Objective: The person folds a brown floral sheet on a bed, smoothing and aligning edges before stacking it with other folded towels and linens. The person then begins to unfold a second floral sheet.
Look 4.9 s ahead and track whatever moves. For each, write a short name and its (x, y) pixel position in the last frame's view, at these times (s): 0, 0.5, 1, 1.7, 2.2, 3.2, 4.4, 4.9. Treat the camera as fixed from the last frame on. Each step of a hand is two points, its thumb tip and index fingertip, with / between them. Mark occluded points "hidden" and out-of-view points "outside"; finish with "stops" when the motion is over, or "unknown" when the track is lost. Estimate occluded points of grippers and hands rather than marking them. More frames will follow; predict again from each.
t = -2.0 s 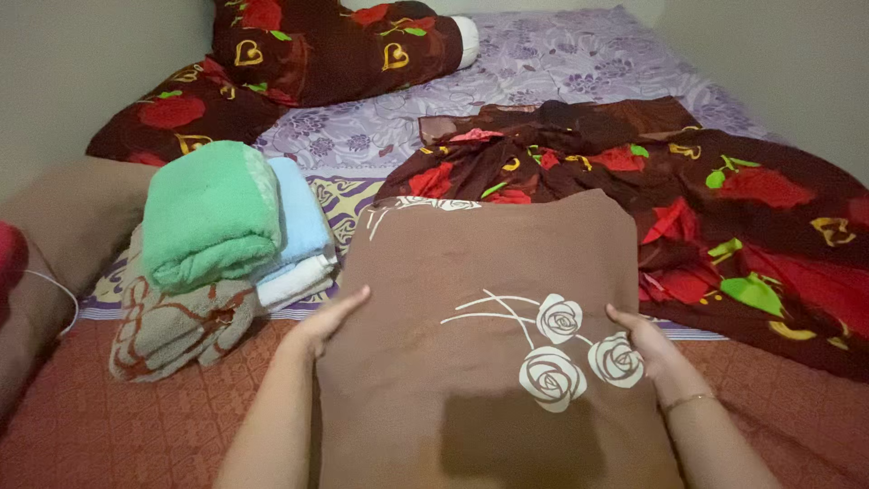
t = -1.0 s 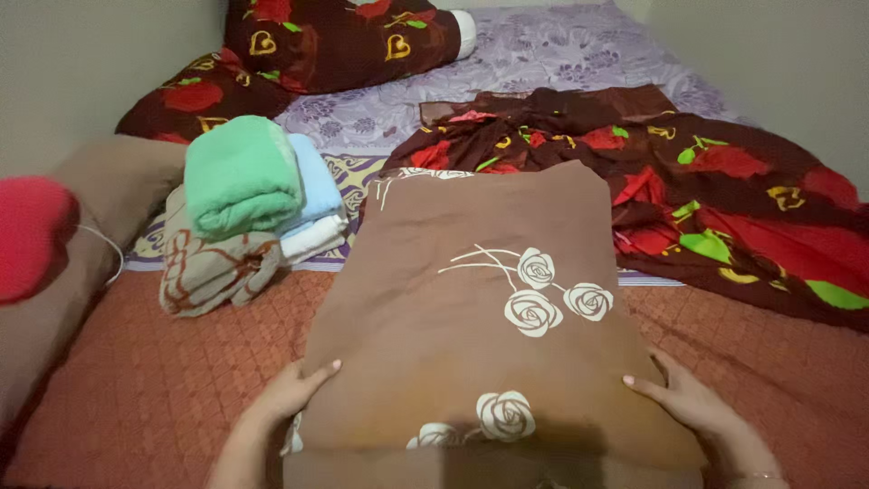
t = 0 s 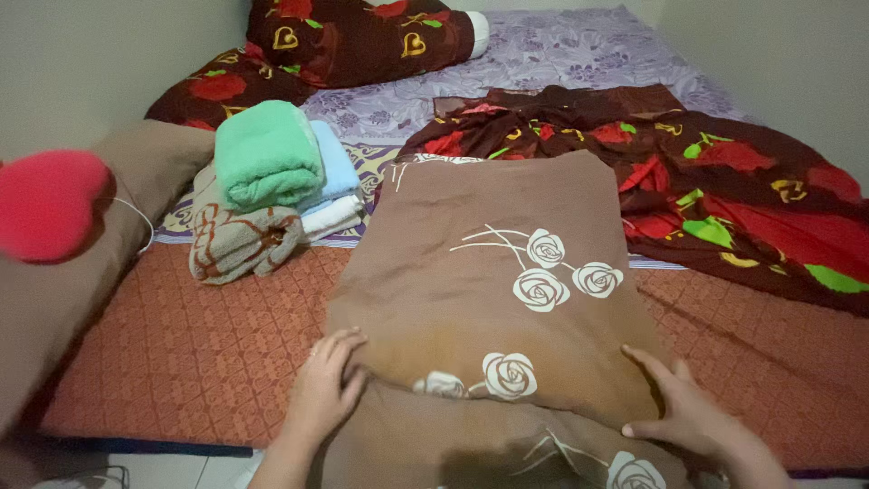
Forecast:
brown sheet with white roses: (498, 316) (506, 299) (505, 298) (494, 310) (498, 303) (513, 345) (503, 280) (497, 278)
left hand: (367, 378)/(361, 336) (344, 335)/(345, 304) (353, 328)/(357, 274) (357, 440)/(356, 423) (382, 366)/(385, 361) (287, 484)/(324, 400) (425, 306)/(407, 276) (466, 312)/(463, 261)
right hand: (624, 433)/(624, 344) (660, 407)/(647, 312) (684, 332)/(659, 293) (655, 433)/(673, 406) (638, 401)/(628, 398) (799, 417)/(749, 395) (581, 295)/(599, 266) (641, 282)/(642, 272)

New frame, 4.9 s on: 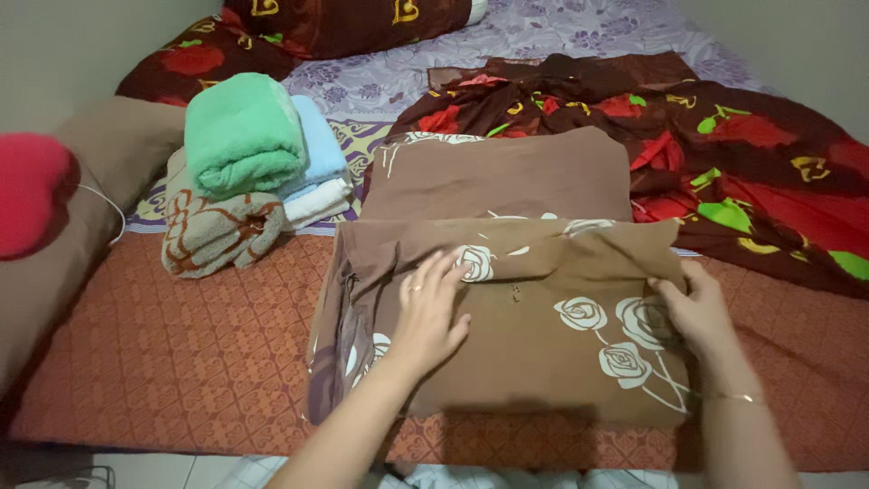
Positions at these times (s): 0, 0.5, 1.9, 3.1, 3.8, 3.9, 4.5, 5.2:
brown sheet with white roses: (500, 278) (505, 309) (507, 314) (540, 191) (506, 317) (495, 318) (494, 321) (492, 311)
left hand: (466, 319)/(463, 264) (407, 450)/(393, 394) (385, 377)/(390, 369) (279, 191)/(287, 151) (331, 430)/(359, 403) (351, 416)/(333, 418) (354, 317)/(334, 327) (453, 335)/(433, 296)
right hand: (656, 282)/(657, 270) (789, 431)/(735, 401) (647, 362)/(653, 342) (813, 186)/(779, 159) (693, 411)/(694, 383) (671, 409)/(668, 407) (648, 321)/(662, 298) (517, 332)/(521, 302)

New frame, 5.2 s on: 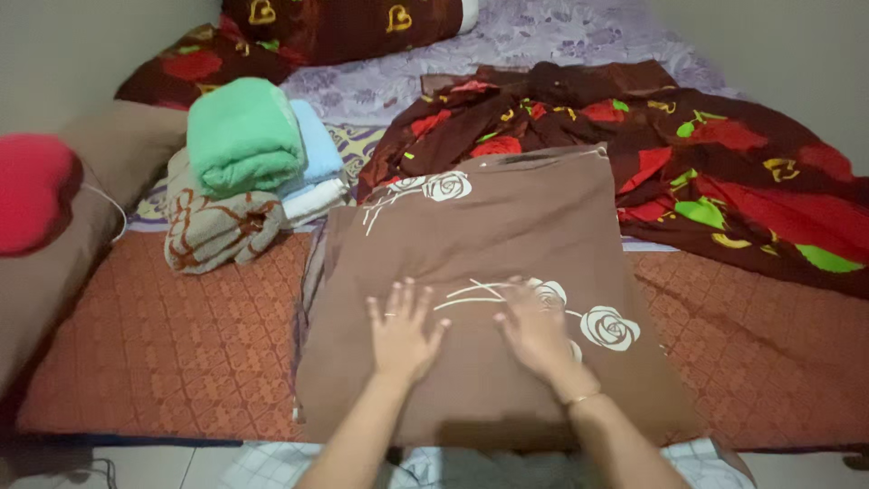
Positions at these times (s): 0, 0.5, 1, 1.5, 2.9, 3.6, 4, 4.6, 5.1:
brown sheet with white roses: (482, 302) (480, 308) (481, 309) (471, 342) (489, 314) (491, 319) (490, 319) (488, 320) (483, 320)
left hand: (445, 324)/(425, 287) (343, 337)/(298, 323) (326, 347)/(310, 350) (410, 300)/(392, 270) (374, 211)/(369, 214) (399, 258)/(392, 245) (382, 242)/(379, 227) (370, 252)/(361, 244) (372, 251)/(364, 245)
right hand: (506, 322)/(509, 294) (631, 338)/(659, 324) (664, 374)/(681, 380) (560, 314)/(561, 288) (617, 207)/(614, 215) (606, 239)/(607, 236) (629, 261)/(622, 253) (643, 255)/(638, 248) (616, 214)/(614, 214)

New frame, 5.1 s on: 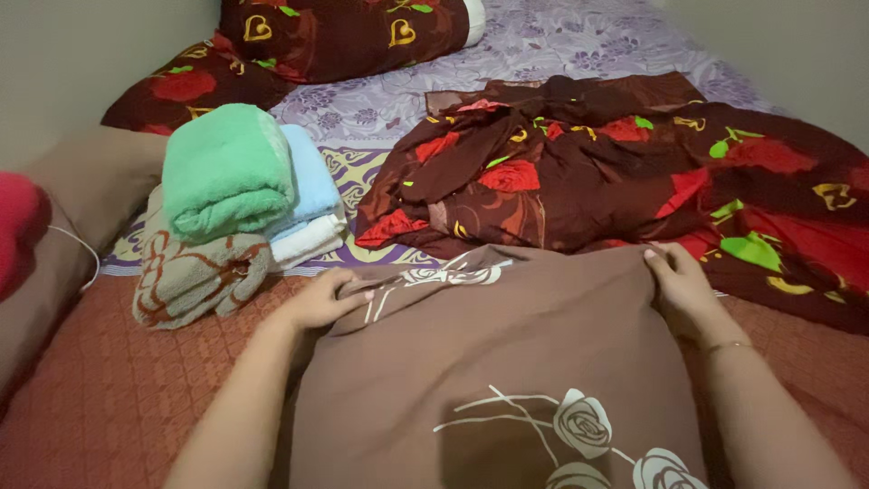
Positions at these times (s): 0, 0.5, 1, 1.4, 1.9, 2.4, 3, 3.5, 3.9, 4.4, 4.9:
left hand: (370, 295)/(362, 286) (331, 254)/(332, 255) (350, 258)/(344, 267) (341, 255)/(328, 247) (452, 280)/(460, 258) (462, 384)/(454, 359) (475, 344)/(475, 308) (481, 309)/(479, 297) (485, 307)/(478, 294) (345, 305)/(312, 306) (421, 279)/(427, 255)
right hand: (648, 252)/(645, 251) (665, 267)/(651, 273) (624, 263)/(641, 273) (635, 262)/(647, 257) (531, 292)/(520, 269) (551, 376)/(555, 362) (536, 339)/(505, 281) (507, 321)/(495, 300) (522, 315)/(520, 311) (635, 297)/(646, 291) (541, 285)/(535, 260)

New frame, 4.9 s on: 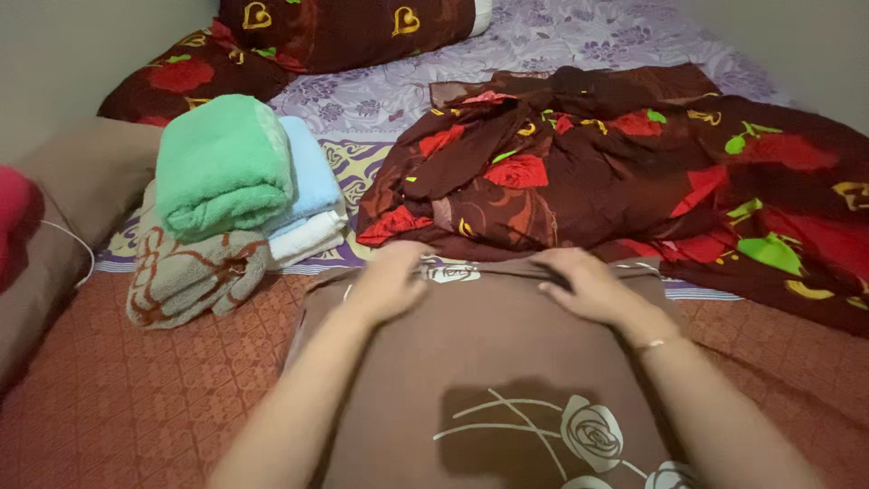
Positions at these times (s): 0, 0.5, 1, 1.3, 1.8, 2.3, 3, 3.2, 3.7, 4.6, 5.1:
brown sheet with white roses: (489, 378) (490, 381) (490, 380) (486, 378) (485, 376) (487, 376) (485, 375) (487, 376) (479, 400) (480, 418) (488, 424)
left hand: (422, 278)/(429, 254) (482, 276)/(466, 285) (334, 279)/(324, 285) (321, 280)/(307, 287) (299, 264)/(305, 262) (335, 258)/(326, 254) (397, 298)/(385, 275) (376, 290)/(362, 262) (414, 346)/(395, 311) (334, 375)/(294, 341) (459, 462)/(441, 406)
right hand: (545, 286)/(539, 260) (562, 290)/(575, 294) (628, 274)/(640, 283) (633, 266)/(641, 273) (649, 284)/(645, 288) (654, 281)/(654, 278) (576, 289)/(574, 262) (609, 285)/(615, 267) (570, 333)/(578, 300) (653, 389)/(659, 353) (541, 468)/(533, 433)

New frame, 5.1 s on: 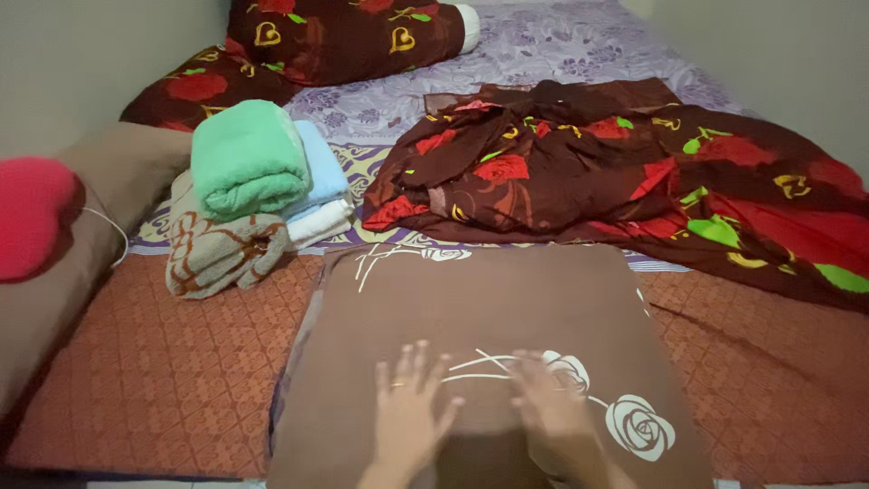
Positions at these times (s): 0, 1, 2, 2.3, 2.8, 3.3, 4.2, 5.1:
brown sheet with white roses: (482, 367) (487, 376) (489, 370) (493, 365) (521, 198) (525, 297) (504, 286) (506, 281)
left hand: (457, 400)/(442, 352) (357, 365)/(317, 332) (353, 273)/(349, 293) (364, 274)/(358, 279) (329, 105)/(328, 96) (318, 329)/(334, 301) (360, 269)/(354, 267) (382, 233)/(360, 218)
right hand: (527, 402)/(520, 371) (634, 369)/(655, 341) (611, 294)/(610, 306) (615, 277)/(607, 285) (729, 102)/(725, 97) (861, 124)/(834, 120) (648, 282)/(657, 291) (638, 249)/(648, 228)

